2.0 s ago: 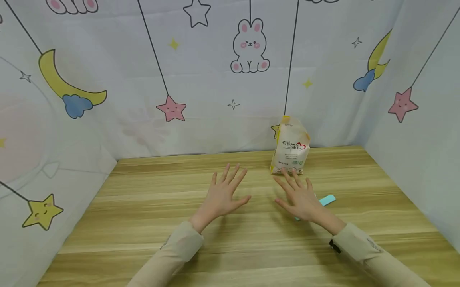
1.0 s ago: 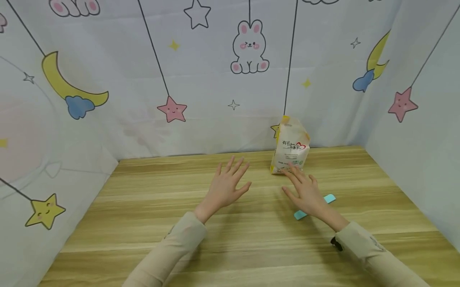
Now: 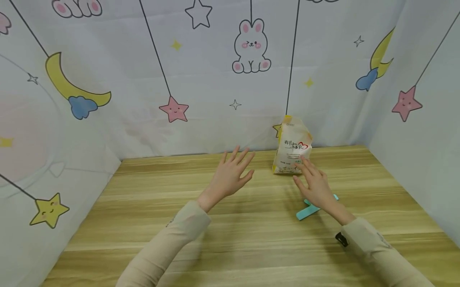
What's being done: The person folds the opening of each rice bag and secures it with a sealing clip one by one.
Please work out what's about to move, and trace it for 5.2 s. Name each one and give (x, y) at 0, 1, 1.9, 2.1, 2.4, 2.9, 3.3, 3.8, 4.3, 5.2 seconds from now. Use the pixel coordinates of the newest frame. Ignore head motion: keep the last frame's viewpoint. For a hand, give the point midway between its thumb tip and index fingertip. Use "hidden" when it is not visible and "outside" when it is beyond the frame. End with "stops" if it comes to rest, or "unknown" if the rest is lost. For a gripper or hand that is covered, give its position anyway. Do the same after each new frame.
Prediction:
left hand: (249, 162) (254, 148) (262, 138) (263, 136) (267, 133) (280, 127) (286, 124) (291, 124) (295, 125) (301, 130)
right hand: (289, 170) (299, 160) (303, 151) (304, 150) (307, 145) (309, 139) stops

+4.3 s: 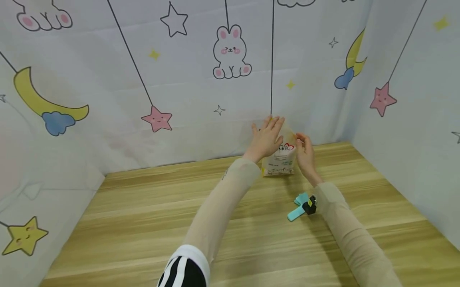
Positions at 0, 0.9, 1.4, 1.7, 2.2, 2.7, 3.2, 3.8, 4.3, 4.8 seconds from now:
white and yellow rice bag: (281, 151) (284, 155) (285, 158) stops
left hand: (279, 127) (284, 132) (285, 134) (285, 137) stops

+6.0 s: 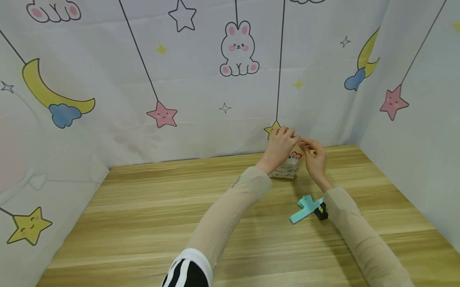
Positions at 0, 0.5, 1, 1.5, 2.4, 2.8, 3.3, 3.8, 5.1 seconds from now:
right hand: (296, 142) (297, 144) (298, 146) (300, 150) (297, 167) (299, 172) (297, 177) (297, 186) (296, 204)

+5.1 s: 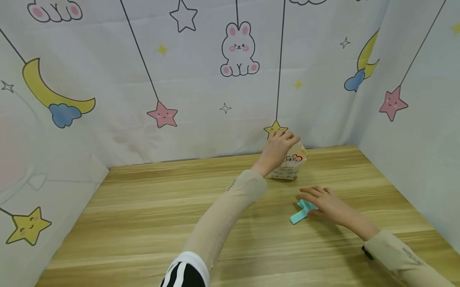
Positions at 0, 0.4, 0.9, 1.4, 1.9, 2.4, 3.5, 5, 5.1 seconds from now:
turquoise sealing clip: (307, 209) (307, 209) (307, 209) (305, 210) (305, 211) (305, 212) (308, 212) (314, 193) (314, 190)
right hand: (296, 204) (296, 206) (296, 207) (296, 206) (298, 206) (301, 208) (303, 205) (312, 189) (311, 186)

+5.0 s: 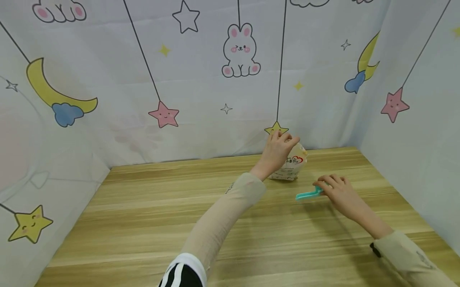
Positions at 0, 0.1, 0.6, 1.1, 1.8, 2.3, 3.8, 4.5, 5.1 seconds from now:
turquoise sealing clip: (314, 193) (314, 190) (317, 179) (319, 169) (321, 158) (319, 153) (311, 145) (308, 144) (306, 144)
right hand: (312, 189) (312, 186) (315, 175) (317, 166) (321, 156) (321, 152) (314, 144) (312, 143) (310, 142)

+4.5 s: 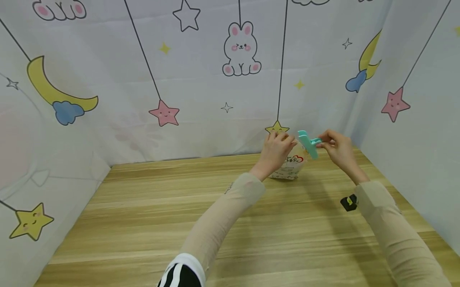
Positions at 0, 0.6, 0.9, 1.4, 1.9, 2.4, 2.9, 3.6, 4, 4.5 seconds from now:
right hand: (313, 142) (310, 141) (308, 141) (306, 140) stops

